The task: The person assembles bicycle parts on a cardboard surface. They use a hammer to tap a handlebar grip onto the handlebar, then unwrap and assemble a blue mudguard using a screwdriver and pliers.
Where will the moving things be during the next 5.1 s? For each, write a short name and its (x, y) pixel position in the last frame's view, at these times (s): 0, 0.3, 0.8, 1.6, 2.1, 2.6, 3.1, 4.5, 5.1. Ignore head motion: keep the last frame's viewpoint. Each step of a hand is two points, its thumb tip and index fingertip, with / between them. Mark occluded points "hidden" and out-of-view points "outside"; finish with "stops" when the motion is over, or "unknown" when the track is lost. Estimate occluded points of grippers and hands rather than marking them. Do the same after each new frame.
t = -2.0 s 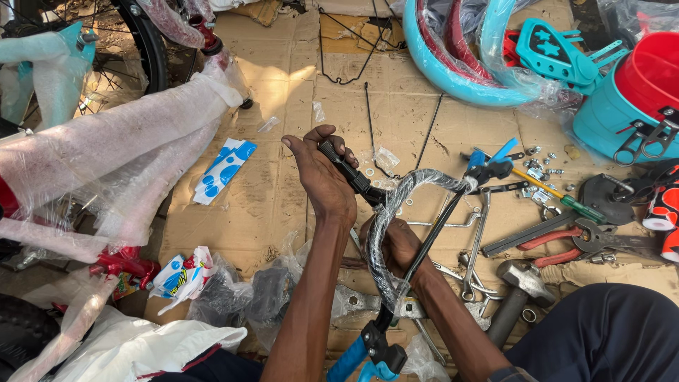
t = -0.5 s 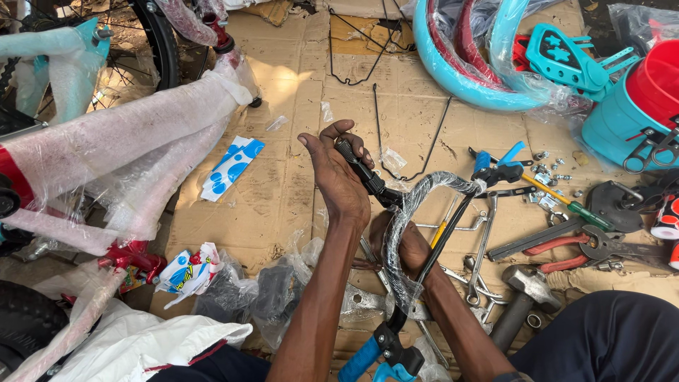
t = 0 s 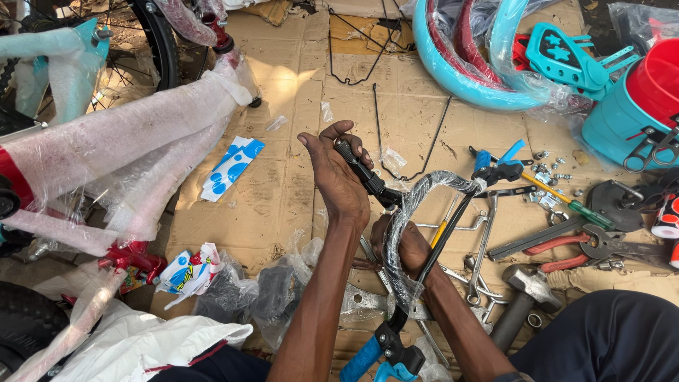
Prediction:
black handlebar with blue grips: (401, 221) (397, 218) (398, 210) (580, 174) hidden hidden hidden hidden hidden
crumpled clear plastic wrap: (300, 258) (300, 258) (300, 258) (300, 258) (300, 258) (300, 258) (300, 258) (225, 170) (213, 229)
left hand: (296, 140)/(349, 129) (295, 141)/(348, 130) (330, 122)/(334, 120) (307, 126)/(312, 124) (312, 135)/(310, 131) (324, 136)/(322, 134) (301, 196)/(288, 192) (140, 164)/(131, 165) (163, 194)/(166, 192)
right hand: (391, 212)/(379, 229) (391, 215)/(378, 229) (415, 197)/(385, 212) outside/(678, 119) unknown

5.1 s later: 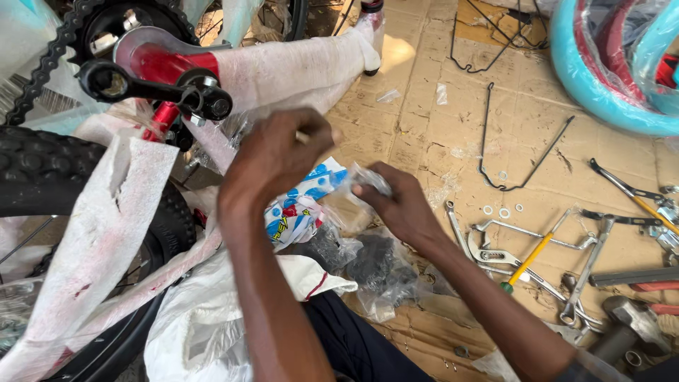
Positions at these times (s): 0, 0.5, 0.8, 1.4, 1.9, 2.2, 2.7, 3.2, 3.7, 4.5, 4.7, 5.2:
white woven sack: (207, 324) (244, 300) (203, 286) (208, 277) (220, 280) (264, 273) (185, 326) (226, 277) stops
crumpled clear plastic wrap: (361, 186) outside outside (206, 271) (189, 286) hidden hidden hidden hidden hidden hidden hidden
whitish plastic scrap: (496, 366) outside outside (220, 290) hidden hidden hidden hidden hidden hidden hidden hidden
black pedal: (324, 249) (324, 249) (324, 249) (324, 249) (324, 249) (324, 249) (351, 237) (383, 223) (423, 205) (413, 176) (419, 183) (421, 186)
clear plastic pedal bag: (327, 247) (327, 247) (327, 247) (327, 247) (327, 247) (327, 247) (342, 243) (357, 239) (430, 186) (410, 153) (419, 160) (423, 175)
left hand: (332, 141)/(323, 140) (246, 305)/(227, 269) (178, 216)/(180, 206) (201, 273)/(179, 265) (152, 246)/(152, 267) (222, 244)/(214, 259) (267, 179)/(259, 177) (367, 184)/(354, 182) (431, 186)/(424, 174) (416, 152)/(405, 159) (431, 166)/(429, 174) (398, 152)/(402, 162)
right hand: (355, 190)/(358, 188) outside/(455, 378) outside (243, 278)/(200, 231) (213, 320)/(192, 281) (205, 320)/(183, 290) (272, 299)/(261, 249) (365, 234)/(360, 225) (445, 154)/(437, 161) (418, 159)/(416, 156) (434, 152)/(434, 147) (446, 163)/(448, 153)

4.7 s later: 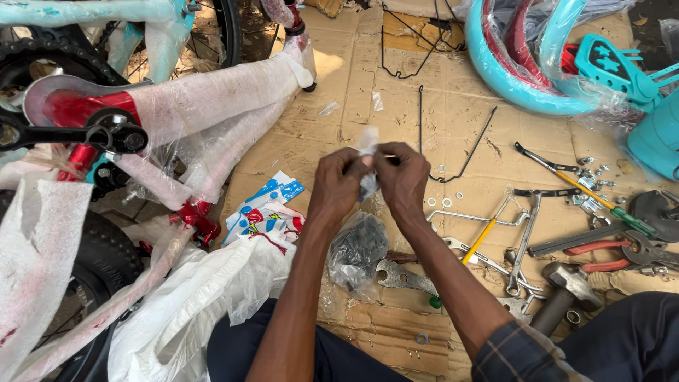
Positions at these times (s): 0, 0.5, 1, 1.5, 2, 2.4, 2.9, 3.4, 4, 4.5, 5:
black pedal: (366, 183) (371, 184) (391, 179) (374, 180) (397, 197) (447, 185) (610, 139) (622, 154) stops
black pedal: (358, 244) (358, 244) (358, 244) (358, 244) (358, 244) (358, 244) (358, 244) (358, 244) (388, 205) (387, 198) (418, 175)
clear plastic pedal bag: (366, 161) (377, 173) (401, 181) (355, 160) (391, 175) (367, 167) (382, 169) (381, 136) (366, 147) stops
clear plastic pedal bag: (356, 255) (356, 255) (356, 255) (356, 255) (356, 255) (356, 255) (356, 255) (356, 255) (388, 200) (384, 193) (413, 170)
left hand: (376, 165)/(377, 173) (345, 157)/(352, 166) (366, 146)/(368, 152) (305, 144)/(308, 134) (330, 141)/(336, 144) (296, 134)/(301, 135) (336, 136)/(324, 122) (370, 163)/(364, 164) (382, 179)/(376, 181) (384, 167)/(376, 171) (413, 183)/(414, 188)
right hand: (381, 152)/(381, 147) (397, 160)/(397, 151) (427, 169)/(396, 157) (393, 167)/(354, 177) (396, 167)/(363, 182) (454, 173)/(427, 164) (582, 158)/(614, 116) (400, 217)/(402, 206) (401, 166)/(403, 160) (386, 170)/(385, 166) (420, 153)/(417, 149)

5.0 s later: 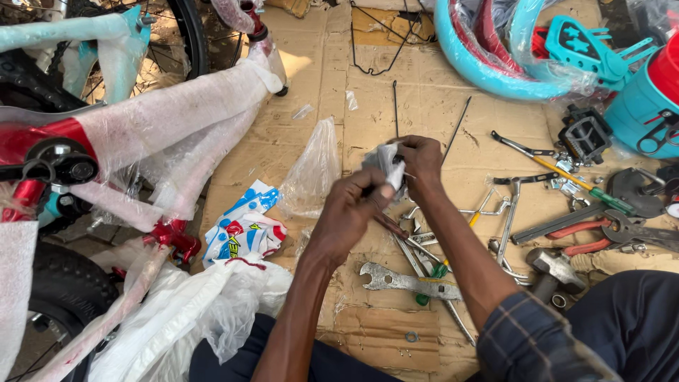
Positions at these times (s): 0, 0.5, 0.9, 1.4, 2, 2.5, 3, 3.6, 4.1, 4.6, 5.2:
white woven sack: (180, 322) (180, 322) (180, 322) (180, 322) (180, 322) (180, 322) (187, 308) (159, 341) (180, 308) (211, 300) (211, 300)
black pedal: (388, 175) (365, 181) (387, 181) (474, 155) (529, 119) stops
clear plastic pedal bag: (312, 170) (312, 170) (312, 170) (312, 170) (354, 155) (336, 188) (288, 253) (180, 313) hidden hidden hidden
clear plastic pedal bag: (385, 170) (339, 180) (394, 184) (314, 158) (361, 177) (342, 189) (299, 252) (193, 312) hidden hidden hidden
left hand: (385, 183)/(387, 188) (306, 168)/(314, 159) (349, 155)/(351, 165) (271, 150)/(285, 165) (341, 191)/(331, 185) (285, 171)/(273, 151) (215, 310)/(190, 268) (165, 277)/(175, 251) (159, 296)/(169, 269) (183, 309)/(186, 290) (360, 187)/(352, 181)
right hand: (395, 150)/(392, 147) (363, 182)/(381, 177) (395, 176)/(392, 171) (478, 145)/(485, 133) (567, 118)/(612, 100) (345, 189)/(351, 174) (316, 260)/(306, 245) (221, 324)/(215, 316) (194, 354)/(191, 357) (450, 117)/(450, 101) (485, 103)/(496, 71)

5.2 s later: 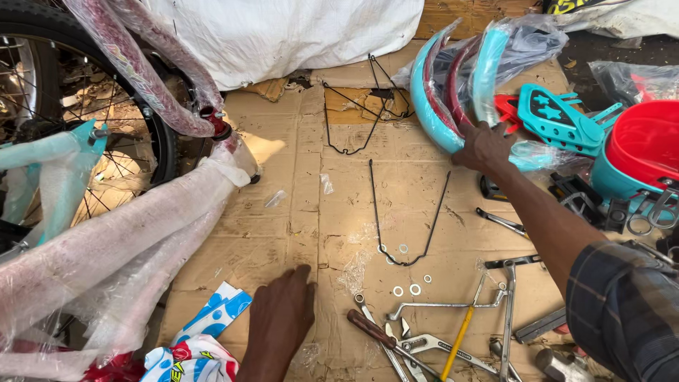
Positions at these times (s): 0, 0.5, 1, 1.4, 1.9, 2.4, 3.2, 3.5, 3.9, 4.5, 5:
long blue and red mudguards: (440, 127) (438, 132) (278, 280) (230, 273) (188, 303) stops
short red mudguard: (454, 93) (399, 113) (294, 252) (214, 352) stops
short blue mudguard: (486, 80) (486, 80) (486, 80) (460, 134) (306, 231) (407, 236) (351, 275) (284, 265) (317, 301) (330, 272) (354, 293)
yellow screwdriver with green handle: (458, 342) (458, 342) (458, 342) (458, 342) (458, 342) (458, 342) (458, 342) (458, 342) (458, 331) (543, 209) (433, 165)
left hand: (314, 287)/(306, 278) (295, 257)/(305, 254) (304, 272)/(280, 260) (244, 259)/(214, 250) (284, 281)/(207, 229) (392, 336)/(334, 304) (378, 296)/(319, 201) (271, 270)/(178, 180) (245, 255)/(279, 237) (298, 250)/(273, 195) (316, 243)/(352, 253)
right hand: (457, 163)/(465, 129) (429, 173)/(448, 134) (367, 243)/(376, 219) (466, 204)/(466, 190) (407, 264)/(387, 250) (480, 161)/(446, 146) (410, 213)/(403, 205) (423, 381)/outside outside (629, 93)/(607, 114) outside/(509, 58)

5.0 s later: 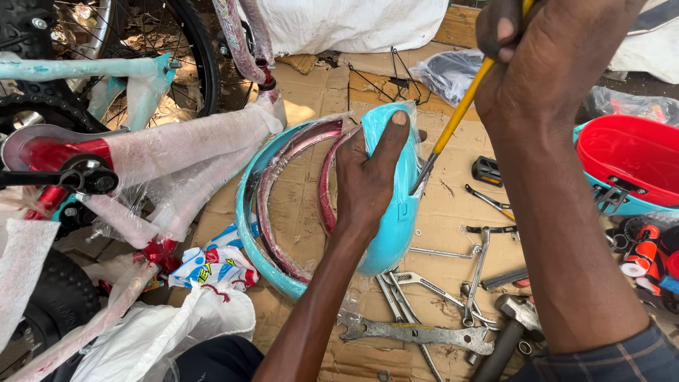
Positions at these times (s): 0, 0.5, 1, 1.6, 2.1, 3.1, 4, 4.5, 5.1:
short blue mudguard: (398, 191) (407, 190) (414, 195) (398, 183) (382, 172) (402, 163) (398, 162) (375, 160) (352, 126)
yellow screwdriver with green handle: (465, 106) (465, 105) (449, 128) (473, 149) (461, 152) (478, 154) (488, 166) (442, 215) (418, 335)
left hand: (401, 120)/(411, 145) (417, 124)/(411, 165) (427, 127)/(425, 161) (407, 102)/(395, 147) (379, 90)/(381, 121) (433, 185)/(380, 143) (417, 193)/(418, 193) (381, 162)/(395, 171) (387, 160)/(389, 141)
right hand: outside/(530, 16) outside/(523, 23) outside/(493, 14) (643, 10)/(577, 73) (640, 50)/(578, 87) (665, 115)/(571, 131) (673, 169)/(597, 164) (440, 235)/(436, 212) (444, 272)/(445, 270)

